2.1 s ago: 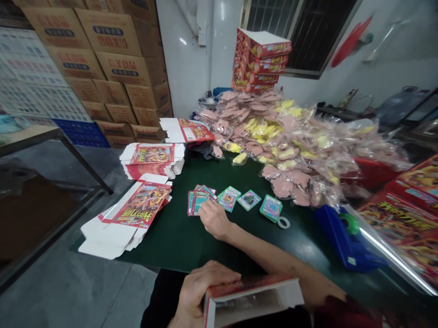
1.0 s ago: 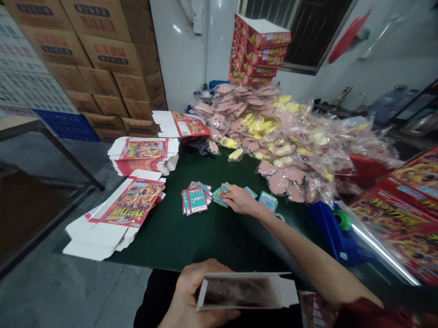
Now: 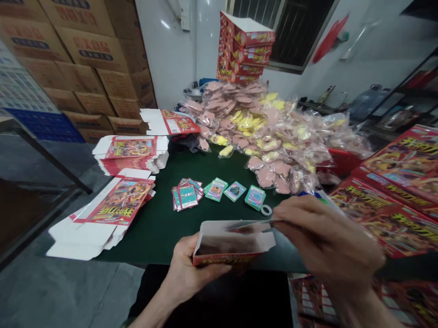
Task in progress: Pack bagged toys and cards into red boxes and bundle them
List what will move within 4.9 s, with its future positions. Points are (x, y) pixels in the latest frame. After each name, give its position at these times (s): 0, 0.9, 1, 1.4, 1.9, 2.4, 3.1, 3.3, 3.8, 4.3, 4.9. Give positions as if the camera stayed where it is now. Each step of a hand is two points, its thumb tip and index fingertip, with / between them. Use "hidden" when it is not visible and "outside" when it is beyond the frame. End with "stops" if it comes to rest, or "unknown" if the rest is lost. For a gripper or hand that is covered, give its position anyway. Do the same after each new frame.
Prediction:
red printed toy box: (231, 248) (221, 223) (221, 225) (222, 225) (222, 226) (221, 229) (218, 229) (221, 232) (229, 230) stops
small bunch of trading cards: (250, 226) (222, 215) hidden hidden hidden hidden hidden hidden hidden hidden hidden
left hand: (228, 267)/(228, 246) (214, 233)/(208, 213) (201, 228)/(207, 213) (202, 211)/(196, 195) (211, 234)/(203, 225) (209, 222)/(209, 218) (215, 242)/(215, 221) (217, 233)/(217, 225) (225, 233)/(224, 224) stops
right hand: (281, 224)/(277, 214) (237, 224)/(247, 207) (238, 227)/(243, 211) (249, 222)/(259, 200) (246, 234)/(245, 222) (243, 228)/(240, 224) (240, 236)/(236, 221) (239, 240)/(236, 225) (349, 227)/(348, 229) (342, 219)/(337, 220) (338, 239)/(337, 245)

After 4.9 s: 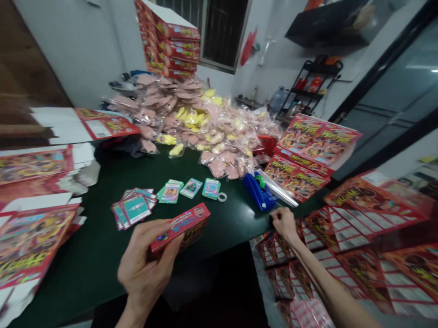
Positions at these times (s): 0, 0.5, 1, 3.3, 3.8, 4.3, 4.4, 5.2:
red printed toy box: (181, 231) (171, 243) (173, 238) hidden hidden hidden hidden (291, 140)
red printed toy box: (29, 244) (29, 244) (29, 244) (29, 244) outside (77, 243) (111, 239) (176, 212)
left hand: (177, 234)/(172, 227) (181, 240)/(171, 229) (176, 245)/(190, 231) unknown
right hand: (273, 204)/(273, 208) (191, 239)/(189, 255) (188, 236)/(194, 256) unknown

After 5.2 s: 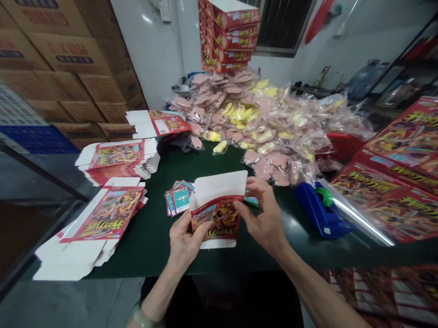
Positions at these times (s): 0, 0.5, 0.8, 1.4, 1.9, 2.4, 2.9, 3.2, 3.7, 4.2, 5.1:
red printed toy box: (218, 217) (221, 222) (220, 222) (230, 224) (231, 226) (229, 227) (228, 226) (224, 226) (223, 225) (223, 224) (231, 221)
left hand: (210, 222)/(208, 212) (204, 223)/(198, 208) (195, 208)/(192, 194) (205, 224)/(219, 219) (220, 225)/(229, 217) (216, 226)/(229, 220) (224, 228)/(215, 210) (224, 230)/(212, 210) stops
right hand: (241, 202)/(249, 190) (250, 222)/(244, 212) (253, 212)/(251, 196) (259, 224)/(249, 212) (256, 224)/(248, 215) (256, 226)/(246, 220) (261, 228)/(268, 203) (357, 215)/(354, 217) (339, 214)/(344, 218) (347, 228)/(347, 237) (246, 232)/(270, 202)

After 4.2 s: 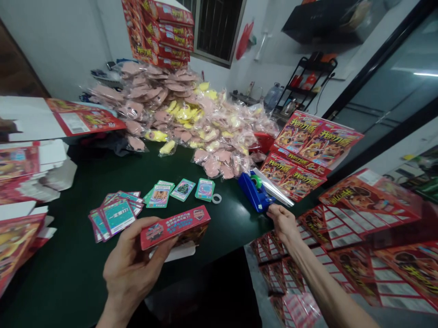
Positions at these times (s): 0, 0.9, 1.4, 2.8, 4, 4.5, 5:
red printed toy box: (176, 231) (174, 234) (176, 234) (146, 290) hidden hidden hidden
bagged pink and cream toy: hidden (209, 171) (209, 171) (209, 171) (198, 175) (185, 174) hidden
bagged yellow toy: (157, 136) (157, 136) (157, 136) (157, 136) (157, 136) (157, 136) (146, 136)
left hand: (171, 235)/(155, 220) (172, 238)/(151, 218) (167, 243)/(176, 228) (146, 310)/(125, 308) unknown
right hand: (270, 203)/(271, 209) (190, 232)/(212, 196) (183, 229)/(203, 206) (167, 196)/(167, 196) (206, 177)/(207, 181) (199, 183)/(192, 187) (147, 133)/(151, 129)

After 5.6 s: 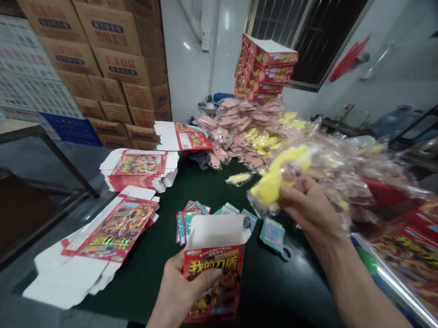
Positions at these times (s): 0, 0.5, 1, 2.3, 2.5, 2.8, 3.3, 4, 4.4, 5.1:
red printed toy box: (214, 272) (225, 317) (225, 327) outside outside outside outside outside outside outside
small bunch of trading cards: hidden hidden hidden hidden hidden hidden (185, 248) (191, 225) (191, 227) (228, 213)
bagged yellow toy: (282, 175) (297, 290) hidden (274, 302) outside outside outside outside outside outside
left hand: (223, 270)/(218, 262) (238, 325)/(229, 298) outside/(235, 327) outside/(239, 313) outside/(243, 312) outside/(240, 321) outside outside outside outside
right hand: (273, 181)/(273, 173) (273, 287)/(272, 271) unknown

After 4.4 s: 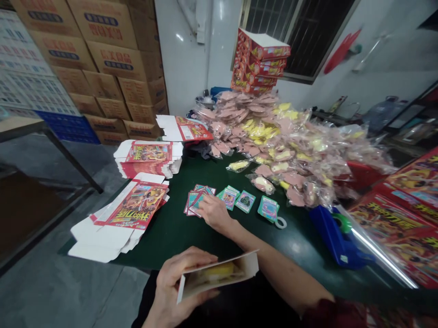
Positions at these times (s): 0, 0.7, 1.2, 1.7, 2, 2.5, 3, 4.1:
red printed toy box: (218, 276) (218, 270) (218, 267) (226, 256) (231, 252) (229, 251) (222, 258) (233, 246)
small bunch of trading cards: (199, 202) (230, 192) (232, 190) (288, 224) (243, 240) (233, 251) hidden (229, 237)
bagged yellow toy: (219, 272) (219, 266) (220, 265) (226, 260) hidden hidden hidden hidden
left hand: (219, 292)/(216, 267) (220, 286)/(217, 262) (220, 284)/(216, 261) (224, 275)/(218, 255) (229, 273)/(226, 248) (228, 269)/(224, 249) (233, 276)/(229, 245) (228, 256)/(206, 224)
right hand: (198, 206)/(202, 208) (227, 209)/(228, 200) (228, 195)/(229, 200) (324, 223)/(322, 226) (268, 243)/(259, 238) (281, 243)/(267, 244) (253, 263)/(241, 265) (278, 244)/(281, 225)

